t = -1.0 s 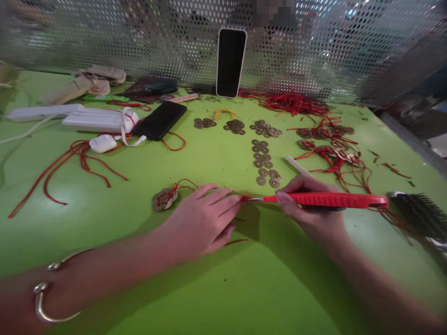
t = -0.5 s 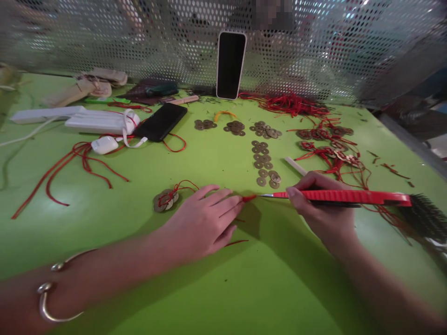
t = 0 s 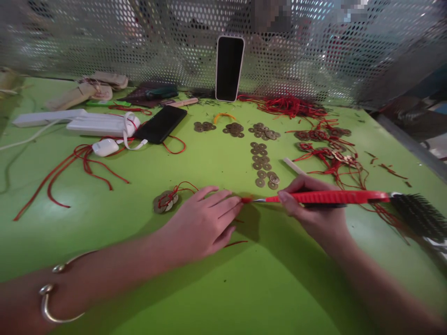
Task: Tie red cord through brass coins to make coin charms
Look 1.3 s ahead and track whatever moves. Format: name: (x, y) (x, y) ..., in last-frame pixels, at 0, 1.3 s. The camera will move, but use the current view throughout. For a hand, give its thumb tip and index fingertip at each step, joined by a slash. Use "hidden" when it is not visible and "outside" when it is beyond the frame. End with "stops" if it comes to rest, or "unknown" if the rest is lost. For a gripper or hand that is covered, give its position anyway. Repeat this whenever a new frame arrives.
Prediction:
red utility knife: (325, 197) (384, 180)
left hand: (236, 224)/(243, 207) (234, 211)/(244, 200)
right hand: (279, 197)/(290, 203) (335, 167)/(340, 180)

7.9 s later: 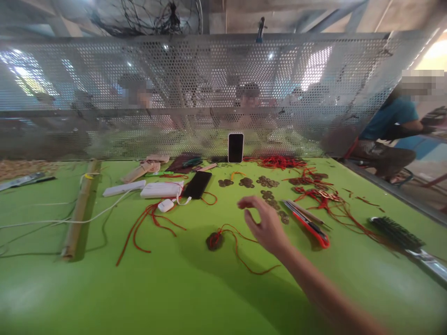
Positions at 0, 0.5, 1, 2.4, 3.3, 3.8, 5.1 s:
brass coin charm with red cord: (214, 241) (214, 241) (218, 239) (219, 231) (225, 241) (212, 225) (221, 238)
right hand: (247, 212)/(238, 206) (228, 233)/(222, 225) (221, 230)/(220, 230) (240, 237)/(232, 237) (235, 240)/(233, 250) (238, 241)/(235, 251) (310, 184)/(304, 194)

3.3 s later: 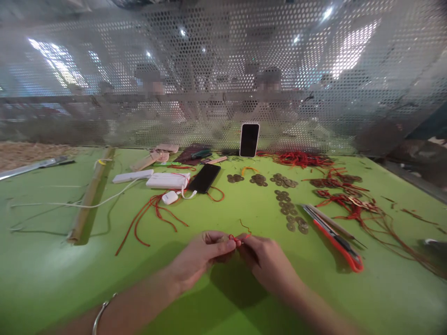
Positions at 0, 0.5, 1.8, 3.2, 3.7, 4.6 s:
brass coin charm with red cord: (229, 247) (215, 227) (224, 243) (221, 252) (228, 252) (228, 253)
left hand: (236, 244)/(233, 249) (227, 222)/(225, 220) (236, 238)/(234, 241) (238, 251)/(240, 253) (239, 257)/(239, 262) (237, 256)/(237, 263)
right hand: (241, 245)/(237, 256) (244, 251)/(239, 263) (347, 189)/(337, 201) (272, 222)/(258, 235) (245, 249)/(240, 249) (242, 257)/(238, 257)

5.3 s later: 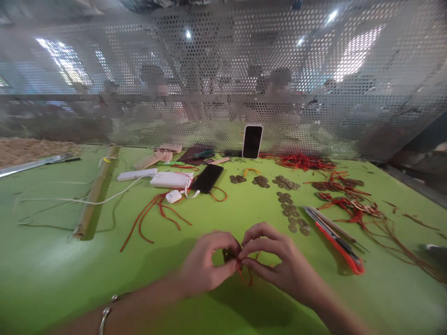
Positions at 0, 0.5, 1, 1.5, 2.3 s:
left hand: (241, 261)/(242, 264) (242, 260)/(243, 262) (240, 251)/(240, 256) stops
right hand: (245, 260)/(241, 261) (244, 264)/(244, 261) (244, 247)/(244, 250) (244, 249)/(247, 247) (248, 249)/(240, 248)

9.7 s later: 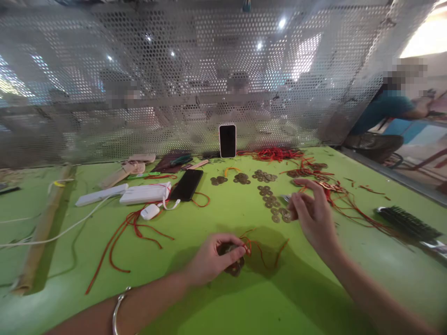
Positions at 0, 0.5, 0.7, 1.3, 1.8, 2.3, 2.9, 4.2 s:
brass coin charm with red cord: (235, 262) (239, 252) (232, 250) (236, 258) (233, 247) (229, 246) (229, 242) (236, 252)
left hand: (247, 249)/(247, 255) (244, 241)/(245, 250) (239, 233)/(239, 243) (243, 247)/(242, 253) (240, 236)/(240, 241) (238, 233)/(237, 236) (235, 230)/(235, 231) (244, 246)/(244, 251)
right hand: (292, 198)/(290, 184) (270, 230)/(261, 230) (255, 264)/(243, 262) (252, 251)/(244, 252) (261, 256)/(260, 264) (289, 248)/(260, 249) (253, 251)/(237, 241) (248, 243)/(237, 242)

